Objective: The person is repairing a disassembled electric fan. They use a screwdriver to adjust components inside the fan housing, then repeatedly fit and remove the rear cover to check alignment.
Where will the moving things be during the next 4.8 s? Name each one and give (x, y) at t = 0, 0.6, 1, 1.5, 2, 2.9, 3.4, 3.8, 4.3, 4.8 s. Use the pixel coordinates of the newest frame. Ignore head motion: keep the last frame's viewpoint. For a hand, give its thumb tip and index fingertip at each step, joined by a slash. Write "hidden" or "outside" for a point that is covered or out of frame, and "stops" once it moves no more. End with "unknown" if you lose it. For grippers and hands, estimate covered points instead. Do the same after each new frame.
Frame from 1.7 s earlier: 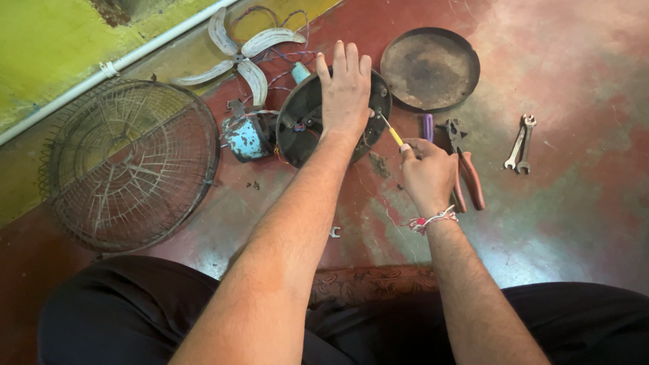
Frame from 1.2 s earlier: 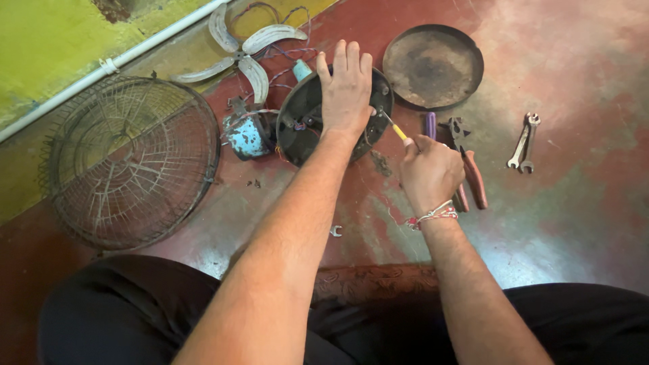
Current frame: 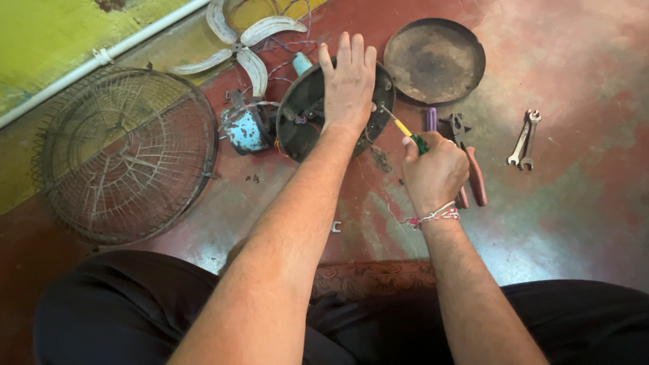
green-handled screwdriver with yellow shaft: (409, 134) (408, 135) (403, 137) (407, 136) (403, 132) (406, 137) (403, 138) (398, 133) stops
left hand: (363, 94)/(366, 53) (363, 94)/(367, 53) (368, 94)/(368, 54) (367, 99)/(368, 56) (367, 96)/(369, 54) (368, 68)/(372, 49) (363, 88)/(370, 56) (361, 81)/(368, 57) (366, 70)/(368, 56) (368, 70)/(370, 56)
right hand: (406, 141)/(420, 139) (403, 142)/(416, 139) (405, 134)/(406, 157) (411, 129)/(421, 146) (403, 136)/(418, 150) (397, 142)/(423, 141) (397, 144)/(409, 149) (398, 140)/(398, 133) stops

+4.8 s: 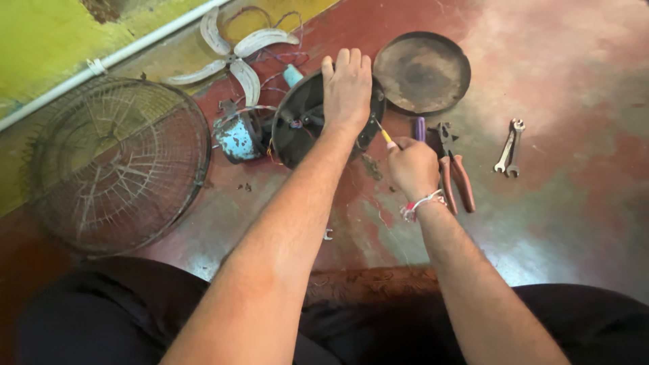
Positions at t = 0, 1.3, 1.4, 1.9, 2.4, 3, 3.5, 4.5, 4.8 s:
green-handled screwdriver with yellow shaft: (388, 140) (386, 201) (389, 199) (388, 196) (401, 217) stops
round rusty metal cover: (422, 73) (422, 73) (422, 73) (422, 73) (422, 73) (419, 63) (433, 56) (489, 70) (405, 153)
black round fan housing with blue motor: (321, 120) (319, 128) (318, 128) (313, 129) (304, 115) stops
left hand: (363, 80)/(365, 66) (274, 155)/(257, 145) (272, 155)/(261, 143) (266, 156)/(256, 150) (350, 165)/(335, 162) (350, 172)/(345, 165) (349, 172)/(343, 163) (332, 197)/(327, 182) (318, 177)/(316, 154)
right hand: (391, 144)/(392, 142) (382, 213)/(394, 208) (387, 215)/(395, 207) (390, 215)/(400, 211) (405, 137)/(410, 124) (406, 97)/(407, 93) (468, 63)/(462, 63) (595, 83)/(567, 81) (514, 159)/(476, 142)

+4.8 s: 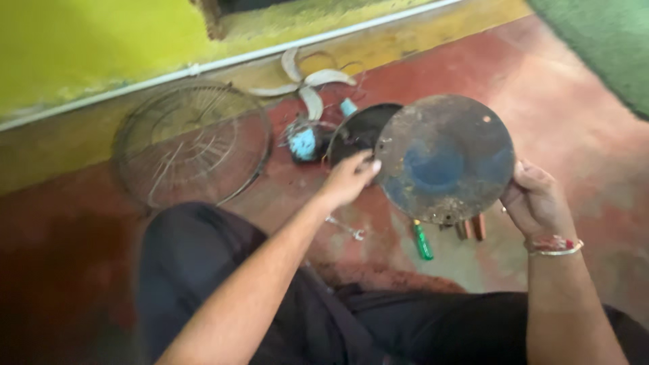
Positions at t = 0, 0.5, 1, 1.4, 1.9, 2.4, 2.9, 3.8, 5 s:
round rusty metal cover: (444, 159) (406, 155) (404, 177) (393, 203) (396, 169) (391, 144) (389, 137) (391, 138) (406, 119)
left hand: (378, 166)/(376, 154) (359, 160)/(347, 146) (364, 180)/(349, 174) (357, 203)/(344, 201) (360, 176)/(344, 167) (352, 152)/(344, 138) (349, 146)/(341, 132) (351, 150)/(344, 135) (372, 125)/(365, 108)
right hand: (519, 165)/(496, 153) (462, 174)/(456, 157) (456, 177)/(451, 173) (431, 191)/(440, 197) (436, 173)/(439, 164) (423, 159)/(426, 150) (419, 162)/(421, 148) (421, 158)/(422, 144) (433, 140)/(436, 131)

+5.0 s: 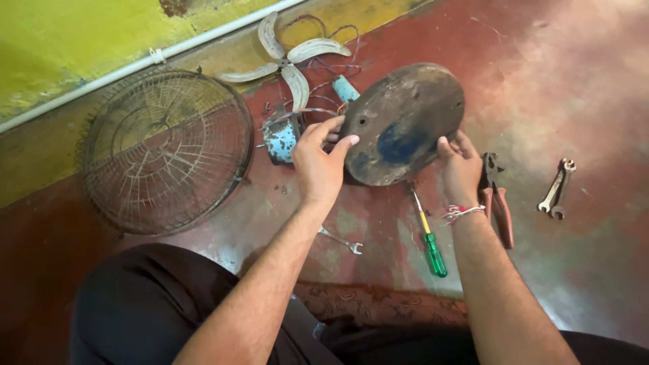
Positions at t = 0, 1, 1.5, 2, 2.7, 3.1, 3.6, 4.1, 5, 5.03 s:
round rusty metal cover: (402, 125) (469, 179) (461, 186) (438, 184) (323, 160) (325, 164) (317, 165) (346, 175) (380, 142) (380, 141)
black round fan housing with blue motor: (354, 158) (354, 158) (354, 158) (354, 158) (354, 158) (402, 130) (399, 129) (393, 117) (374, 92) (374, 92)
left hand: (355, 140)/(343, 118) (431, 221)/(420, 200) (425, 233)/(418, 215) (403, 218)/(403, 200) (296, 167)/(296, 148) (297, 170)/(296, 152) (292, 171)/(291, 154) (320, 178)/(322, 158) (338, 147)/(324, 122) (337, 147)/(324, 122)
right hand: (442, 140)/(446, 126) (506, 148)/(486, 154) (480, 151)/(463, 154) (474, 158)/(457, 156) (393, 167)/(397, 164) (379, 173)/(384, 158) (380, 179)/(383, 155) (399, 163)/(393, 154) (425, 146)/(421, 136) (425, 145)/(421, 135)

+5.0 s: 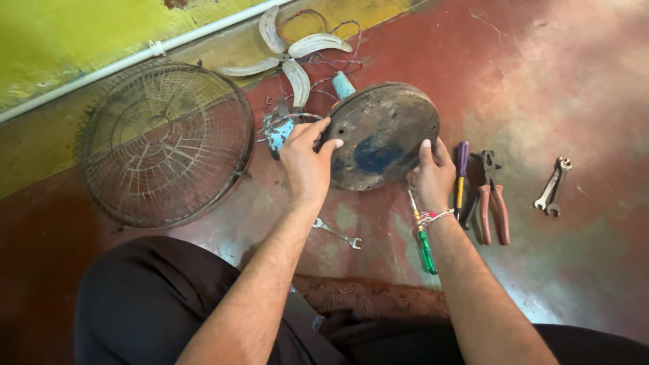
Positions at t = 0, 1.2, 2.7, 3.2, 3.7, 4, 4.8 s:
round rusty metal cover: (382, 138) (388, 143) (365, 141) (360, 148) (381, 139) (392, 144) (398, 140)
black round fan housing with blue motor: (375, 88) (374, 93) (377, 91) (375, 96) (410, 89) (422, 90) (406, 86)
left hand: (339, 143)/(326, 119) (347, 155)/(332, 141) (318, 159)/(302, 137) (309, 165)/(294, 146) (331, 156)/(317, 133) (351, 155)/(340, 132) (360, 146)/(347, 122)
right hand: (427, 142)/(423, 132) (418, 149)/(435, 128) (404, 151)/(428, 123) (407, 146)/(426, 127) (428, 136)/(443, 122) (435, 139)/(448, 126) (438, 134)/(450, 131)

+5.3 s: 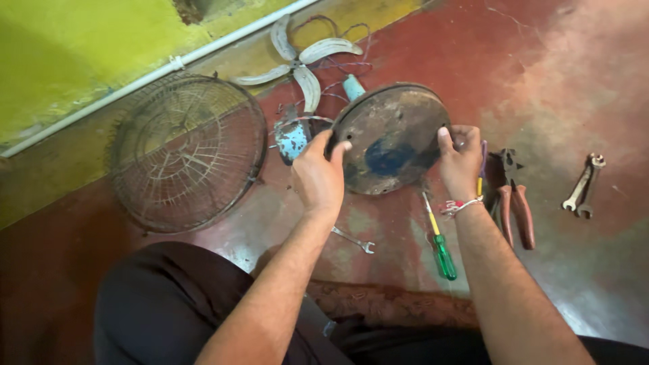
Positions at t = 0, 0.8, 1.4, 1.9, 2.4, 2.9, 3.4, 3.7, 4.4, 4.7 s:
round rusty metal cover: (389, 140) (383, 144) (361, 154) (353, 165) (348, 175) (363, 181) (374, 182) (374, 180) (380, 181) (386, 184)
black round fan housing with blue motor: (388, 87) (373, 95) (354, 106) (344, 113) (344, 135) (335, 153) stops
left hand: (345, 145)/(330, 135) (344, 151)/(320, 135) (322, 167)/(297, 153) (327, 187)/(300, 171) (318, 190)/(293, 177) (323, 196)/(300, 180) (327, 197)/(305, 180) (328, 195)/(305, 178) (334, 196)/(317, 170) (327, 175)/(320, 168)
right hand: (443, 131)/(452, 131) (440, 135)/(447, 136) (404, 159)/(425, 133) (394, 172)/(416, 140) (397, 175)/(412, 150) (411, 182)/(425, 163) (428, 181)/(440, 162) (429, 180)/(443, 162) (443, 174)/(443, 164) (452, 172)/(444, 163)

